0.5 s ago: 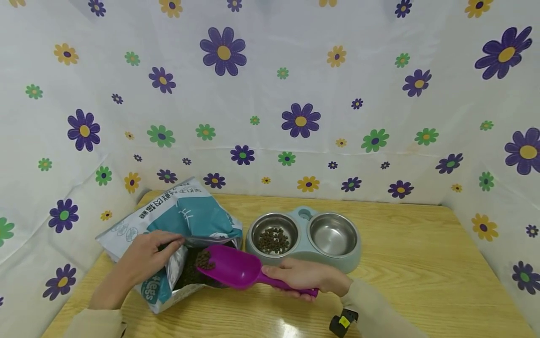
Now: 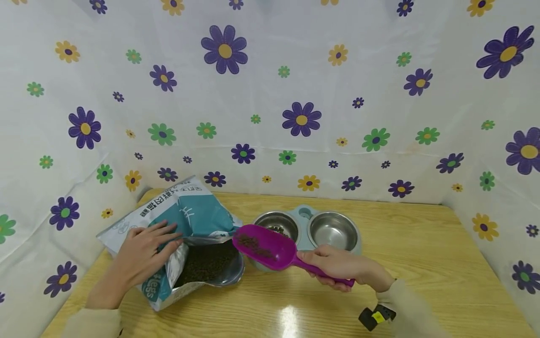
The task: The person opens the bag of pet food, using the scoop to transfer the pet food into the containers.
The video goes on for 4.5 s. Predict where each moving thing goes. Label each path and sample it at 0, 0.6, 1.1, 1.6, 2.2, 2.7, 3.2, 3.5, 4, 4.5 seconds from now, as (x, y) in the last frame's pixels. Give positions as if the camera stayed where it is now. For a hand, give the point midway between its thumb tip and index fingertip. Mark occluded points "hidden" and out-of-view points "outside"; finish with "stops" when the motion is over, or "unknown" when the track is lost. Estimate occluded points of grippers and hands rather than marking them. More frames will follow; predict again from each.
purple plastic scoop: (277, 252) (308, 234) (305, 232) (301, 230) (298, 225) (297, 226) (298, 226) (287, 241) (256, 273) (247, 273)
right hand: (297, 259) (322, 246) (316, 240) (308, 241) (304, 238) (304, 240) (308, 243) (305, 255) (277, 278) (263, 274)

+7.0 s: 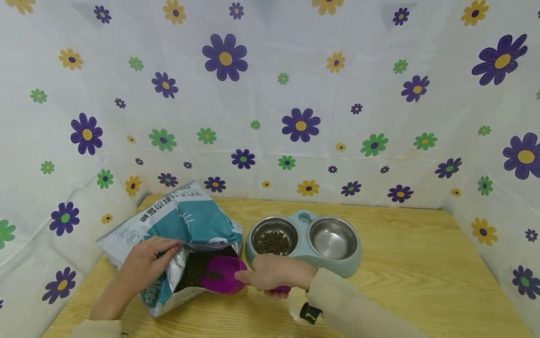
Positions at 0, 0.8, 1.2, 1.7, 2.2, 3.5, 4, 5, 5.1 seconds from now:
purple plastic scoop: (230, 275) (246, 275) (266, 266) (299, 241) (307, 234) (298, 229) (296, 227) (286, 255) (282, 260)
right hand: (243, 277) (272, 285) (290, 275) (317, 255) (320, 243) (306, 242) (307, 241) (304, 265) (300, 270)

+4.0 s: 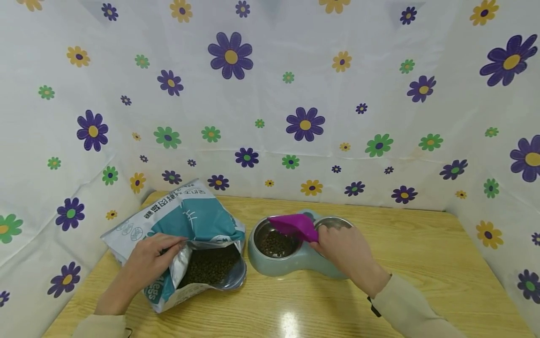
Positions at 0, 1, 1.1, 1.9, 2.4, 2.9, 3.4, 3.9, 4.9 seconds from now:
purple plastic scoop: (300, 226) (289, 254) (285, 259) (256, 274) (245, 274) (233, 273) (231, 271) (235, 274) (244, 264)
right hand: (310, 241) (306, 265) (303, 269) (273, 278) (256, 276) (246, 274) (251, 274) (258, 280) (270, 277)

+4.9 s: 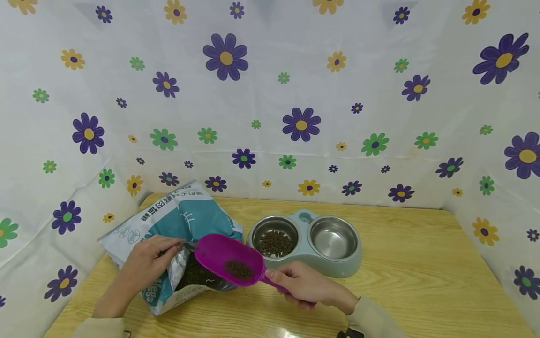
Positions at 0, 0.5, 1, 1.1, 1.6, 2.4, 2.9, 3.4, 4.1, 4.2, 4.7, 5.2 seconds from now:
purple plastic scoop: (241, 265) (258, 253) (291, 235) (294, 236) (298, 232) (299, 227) (297, 225) (300, 225) (281, 251) (275, 257) (254, 270) (245, 273)
right hand: (267, 277) (280, 266) (311, 246) (312, 246) (314, 241) (307, 238) (305, 237) (308, 236) (300, 257) (296, 263) (271, 276) (253, 282)

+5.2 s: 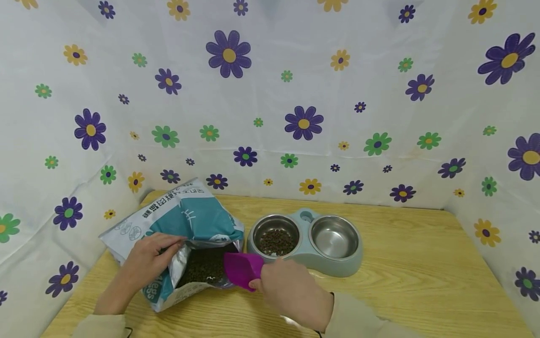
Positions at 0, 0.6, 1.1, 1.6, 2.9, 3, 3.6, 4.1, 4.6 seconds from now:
purple plastic scoop: (246, 271) (234, 271) (231, 271) (240, 276) (288, 236) (293, 234) (303, 228) (299, 226) (294, 228)
right hand: (254, 280) (243, 276) (250, 274) (266, 282) (309, 252) (312, 248) (315, 238) (306, 236) (302, 239)

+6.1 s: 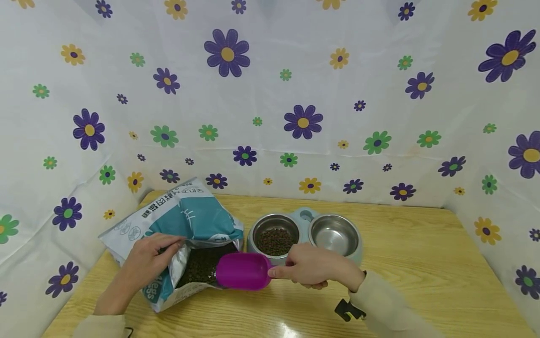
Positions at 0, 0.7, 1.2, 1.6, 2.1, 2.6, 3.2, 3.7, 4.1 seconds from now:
purple plastic scoop: (252, 271) (234, 272) (229, 270) (234, 272) (241, 272) (259, 257) (291, 238) (301, 230) (299, 229)
right hand: (275, 272) (249, 269) (247, 270) (259, 274) (268, 278) (284, 267) (313, 245) (318, 236) (308, 234)

